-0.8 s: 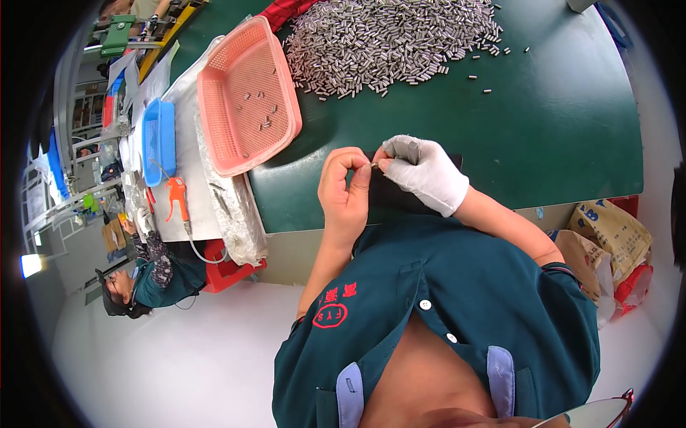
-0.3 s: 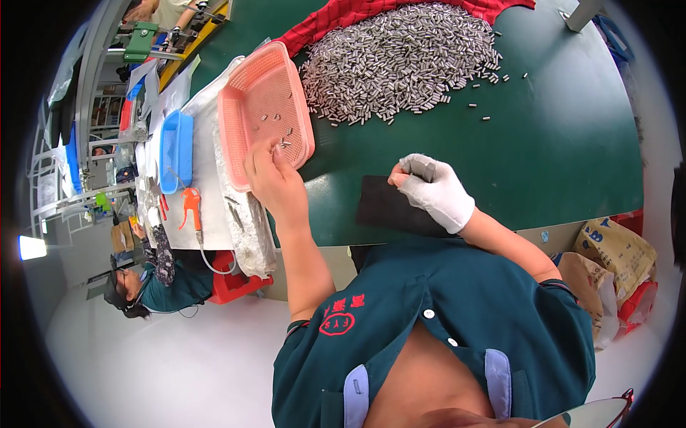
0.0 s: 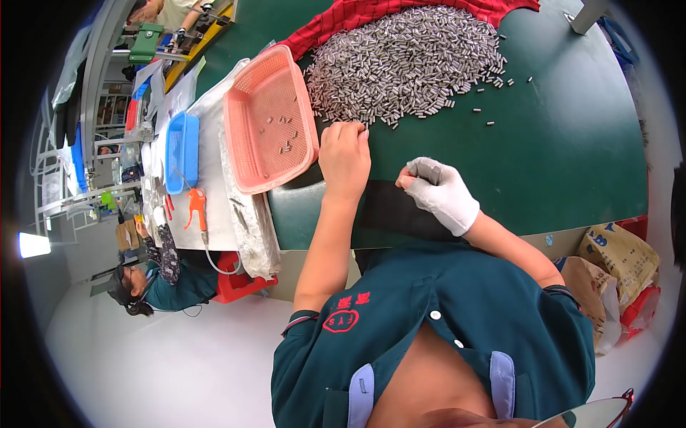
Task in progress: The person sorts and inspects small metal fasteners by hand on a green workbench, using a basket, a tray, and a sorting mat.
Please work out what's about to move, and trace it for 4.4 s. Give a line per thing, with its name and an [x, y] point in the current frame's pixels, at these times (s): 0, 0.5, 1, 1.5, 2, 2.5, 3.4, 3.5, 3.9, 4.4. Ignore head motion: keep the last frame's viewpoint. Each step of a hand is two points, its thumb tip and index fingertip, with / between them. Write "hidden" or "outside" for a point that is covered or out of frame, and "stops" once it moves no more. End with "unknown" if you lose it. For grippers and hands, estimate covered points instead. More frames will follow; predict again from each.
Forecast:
small metal cylindrical fastener: hidden hidden [392, 175] [392, 184] [390, 193] [396, 199] stops
grey metal scraper tool: [431, 171] [434, 165] [430, 169] [426, 177] [453, 167] [447, 169] [443, 165] [442, 165] [438, 162] [431, 157]
left hand: [365, 133]/[360, 129] [369, 136]/[366, 136] [390, 175]/[384, 173] [388, 184]/[383, 182] [387, 195]/[380, 192] [392, 202]/[389, 201] [392, 205]/[390, 203] unknown
right hand: [402, 180]/[402, 185] [405, 170]/[405, 175] [399, 173]/[397, 179] [397, 184]/[396, 187] [418, 155]/[424, 176] [421, 148]/[422, 180] [417, 146]/[420, 180] [416, 146]/[418, 180] [411, 142]/[414, 177] [403, 138]/[409, 171]

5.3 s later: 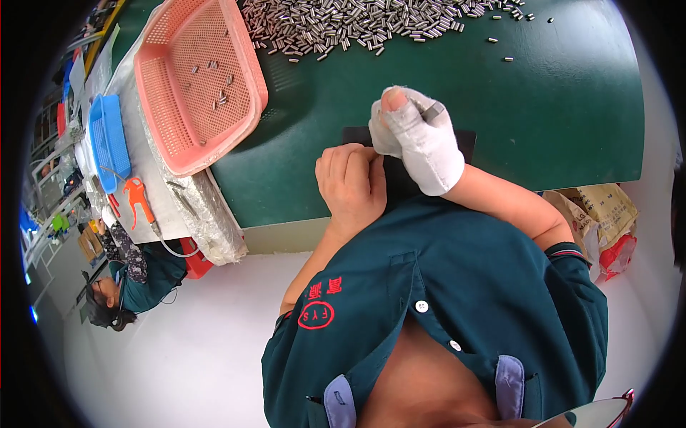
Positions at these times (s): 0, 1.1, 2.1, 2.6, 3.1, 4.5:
small metal cylindrical fastener: hidden hidden [380, 147] [356, 149] [358, 149] [363, 142]
grey metal scraper tool: [431, 112] [446, 96] [465, 78] [396, 120] [394, 122] [409, 118]
right hand: [380, 89]/[385, 127] [408, 67]/[412, 113] [427, 55]/[437, 102] [363, 143]/[364, 148] [361, 145]/[360, 146] [368, 136]/[367, 140]

